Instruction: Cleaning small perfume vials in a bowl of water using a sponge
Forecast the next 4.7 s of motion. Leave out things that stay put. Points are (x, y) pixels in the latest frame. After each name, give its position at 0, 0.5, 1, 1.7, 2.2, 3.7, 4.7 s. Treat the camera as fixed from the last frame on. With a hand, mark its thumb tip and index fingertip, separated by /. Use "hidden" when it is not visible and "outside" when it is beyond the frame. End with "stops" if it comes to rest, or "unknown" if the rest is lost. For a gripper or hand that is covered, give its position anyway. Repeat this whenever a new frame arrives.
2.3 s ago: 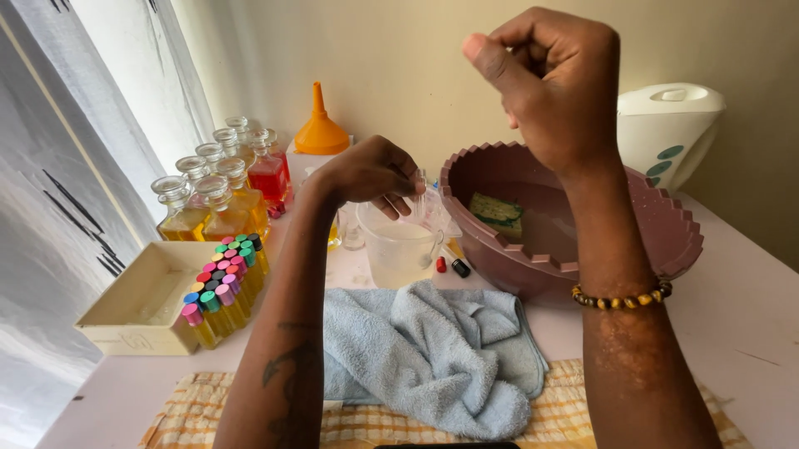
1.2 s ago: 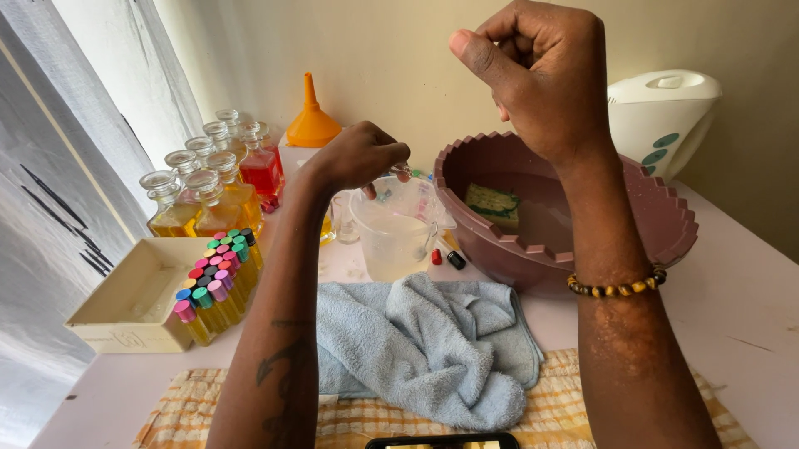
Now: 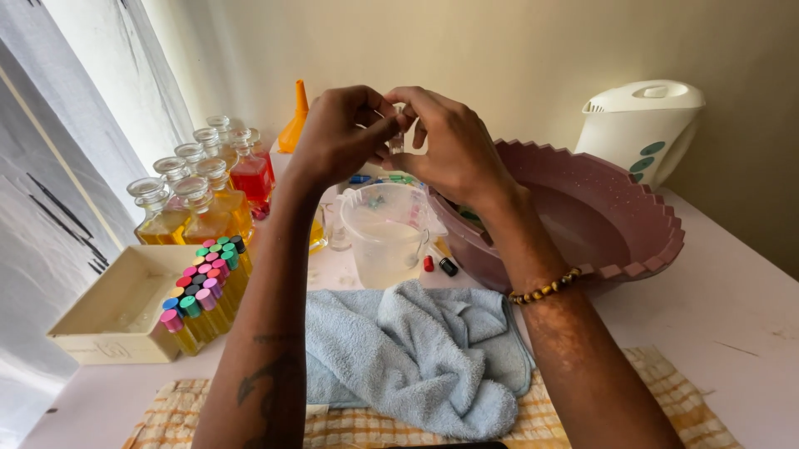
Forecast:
small clear glass vial: (397, 135) (386, 139) (393, 145) (409, 133) (452, 79) hidden (421, 141)
left hand: (411, 120)/(400, 119) (404, 119)/(392, 122) (403, 114)/(398, 124) (399, 132)/(415, 176) (399, 138)/(411, 183) (413, 157)/(414, 187) (414, 165)/(412, 187)
right hand: (389, 161)/(385, 95) (388, 160)/(390, 105) (386, 156)/(400, 113) (428, 126)/(443, 82) (447, 110)/(473, 67) (487, 69)/(512, 83) (418, 161)/(428, 112)

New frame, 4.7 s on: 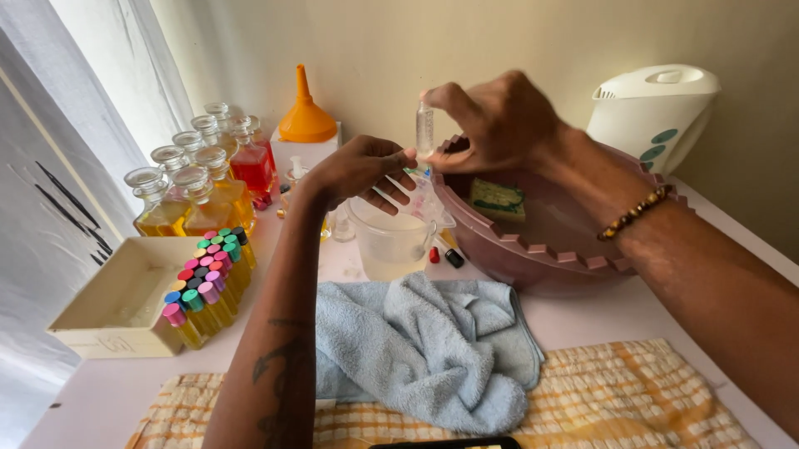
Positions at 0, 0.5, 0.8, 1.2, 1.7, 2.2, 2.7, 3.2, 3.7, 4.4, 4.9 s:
small clear glass vial: (424, 128) (434, 103) (439, 89) (446, 71) (398, 108) hidden hidden hidden hidden (406, 174) (408, 126)
left hand: (417, 153)/(414, 177) (416, 147)/(416, 170) (410, 128)/(418, 167) (399, 108)/(417, 157) (413, 102)/(412, 117) (407, 193)/(387, 198) (387, 196)/(388, 208) (396, 215)/(397, 220) (399, 217)/(403, 219) (401, 172)/(409, 172) (415, 112)/(403, 122)
right hand: (421, 150)/(432, 99) (438, 122)/(486, 80) unknown

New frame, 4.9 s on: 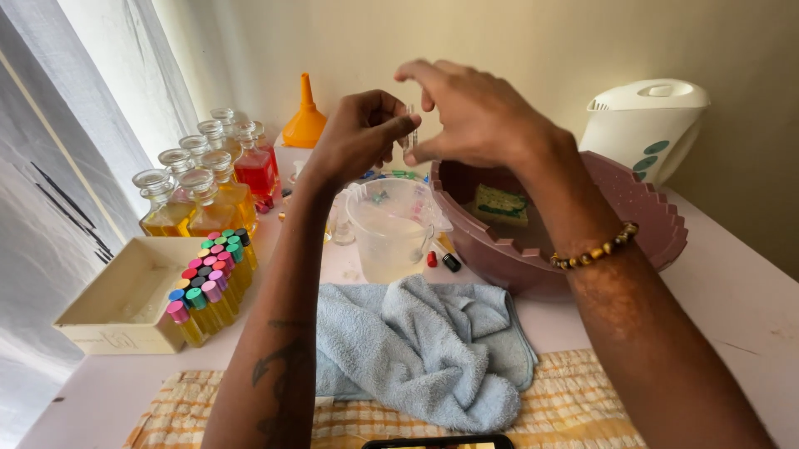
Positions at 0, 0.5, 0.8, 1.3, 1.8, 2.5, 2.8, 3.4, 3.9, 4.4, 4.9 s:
small clear glass vial: (411, 132) (405, 129) (455, 37) (406, 131) (448, 75) (430, 89) (408, 137) (437, 79) (419, 111) (401, 142) (399, 134)
left hand: (418, 119)/(406, 128) (412, 108)/(405, 118) (394, 90)/(409, 126) (382, 92)/(415, 161) (364, 98)/(413, 166) (379, 101)/(418, 167) (372, 106)/(411, 171) (374, 113)/(410, 177) (378, 112)/(411, 175) (374, 105)/(411, 166) (408, 153)/(408, 147)
right hand: (402, 165)/(395, 80) (407, 160)/(404, 96) (436, 80)/(479, 67) (423, 138)/(415, 89) (475, 87)/(483, 34) (433, 108)/(470, 89) (418, 152)/(416, 99) (436, 111)/(460, 62) (477, 70)/(490, 54) (410, 161)/(395, 93) (398, 171)/(403, 111)

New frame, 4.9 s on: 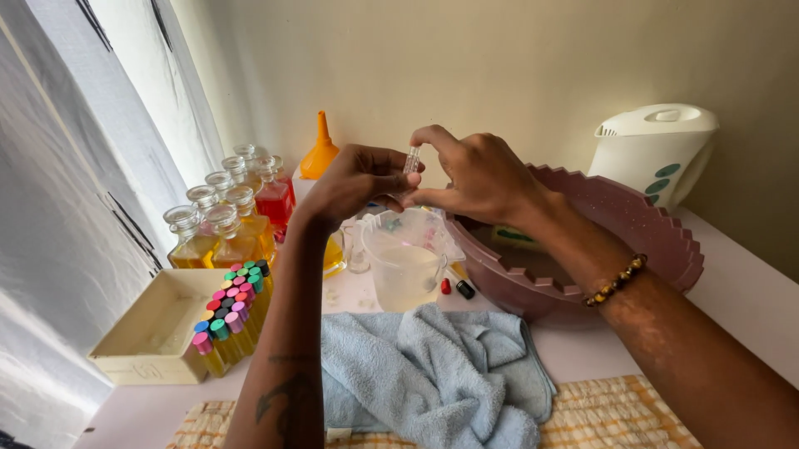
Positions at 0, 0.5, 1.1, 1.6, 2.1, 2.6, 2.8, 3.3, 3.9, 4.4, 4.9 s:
small clear glass vial: (411, 165) (404, 197) (396, 230) hidden hidden hidden hidden (462, 145) (512, 175) hidden hidden
yellow and green sponge: (516, 237) (516, 237) (516, 237) (516, 237) (516, 237) (516, 237) (516, 237) (516, 237) (541, 163) (532, 178) (546, 179)
left hand: (419, 181)/(420, 175) (408, 208)/(413, 209) (395, 220)/(402, 228) (409, 252)/(413, 245) (426, 191)/(403, 211) (397, 208)/(390, 213) (413, 200)/(383, 211) (463, 162)/(458, 147) (508, 187)/(495, 185) (492, 197)/(481, 188) (509, 175)/(514, 189)
right hand: (411, 199)/(414, 144) (406, 163)/(417, 146) (429, 115)/(447, 124) (416, 138)/(432, 144) (434, 123)/(451, 133) (466, 103)/(476, 115) (504, 93)/(506, 105) (524, 262)/(507, 203) (515, 147)/(523, 147) (531, 189)/(501, 155) (529, 178)/(521, 168)

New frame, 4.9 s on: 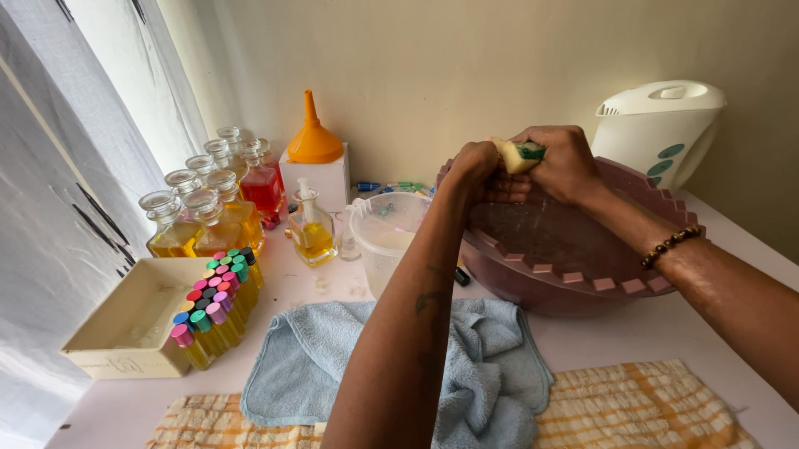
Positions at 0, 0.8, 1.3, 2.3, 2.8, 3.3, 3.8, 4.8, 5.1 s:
yellow and green sponge: (521, 155) (525, 181) (531, 162) (523, 202) (520, 219) (532, 151) (530, 163) (525, 187) (523, 123)
left hand: (498, 157)/(504, 173) (499, 167)/(486, 169) (502, 163)/(489, 169) (531, 170)/(525, 168) (507, 164)/(493, 163) (506, 147)/(495, 158) (519, 133)/(516, 150) (478, 114)/(492, 128) (477, 127)/(470, 151)
right hand: (518, 160)/(510, 149) (521, 193)/(500, 177) (520, 174)/(515, 161) (523, 120)/(523, 169) (518, 217)/(512, 205) (519, 157)/(515, 133) (511, 226)/(510, 228) (512, 190)/(519, 192) (510, 122)/(509, 99)

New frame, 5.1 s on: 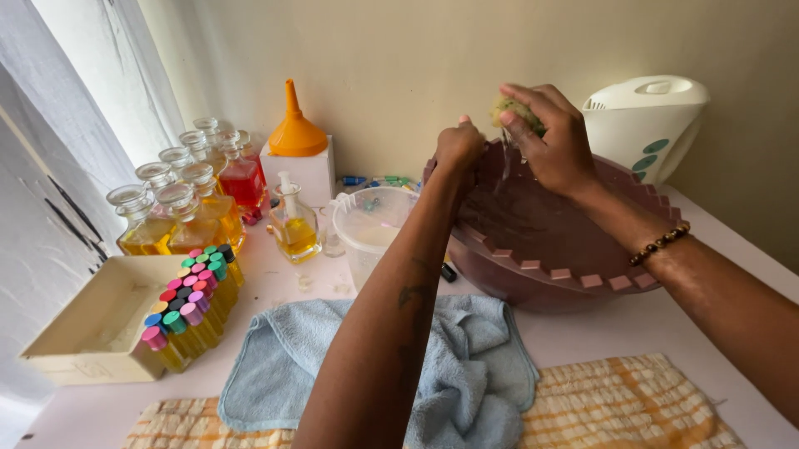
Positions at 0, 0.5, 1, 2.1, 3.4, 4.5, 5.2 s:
yellow and green sponge: (516, 116) (495, 128) (513, 143) (523, 138) (498, 228) (518, 157) (524, 134)
left hand: (467, 121)/(460, 145) (496, 106)/(489, 141) (479, 122)/(473, 145) (501, 80)/(487, 146) (488, 128)/(482, 143) (474, 83)/(487, 123) (517, 124)/(515, 134)
right hand: (501, 116)/(499, 93) (500, 122)/(489, 118) (488, 135)/(492, 137) (507, 137)/(501, 142) (502, 231)/(491, 214) (502, 127)/(495, 124) (523, 121)/(517, 108)

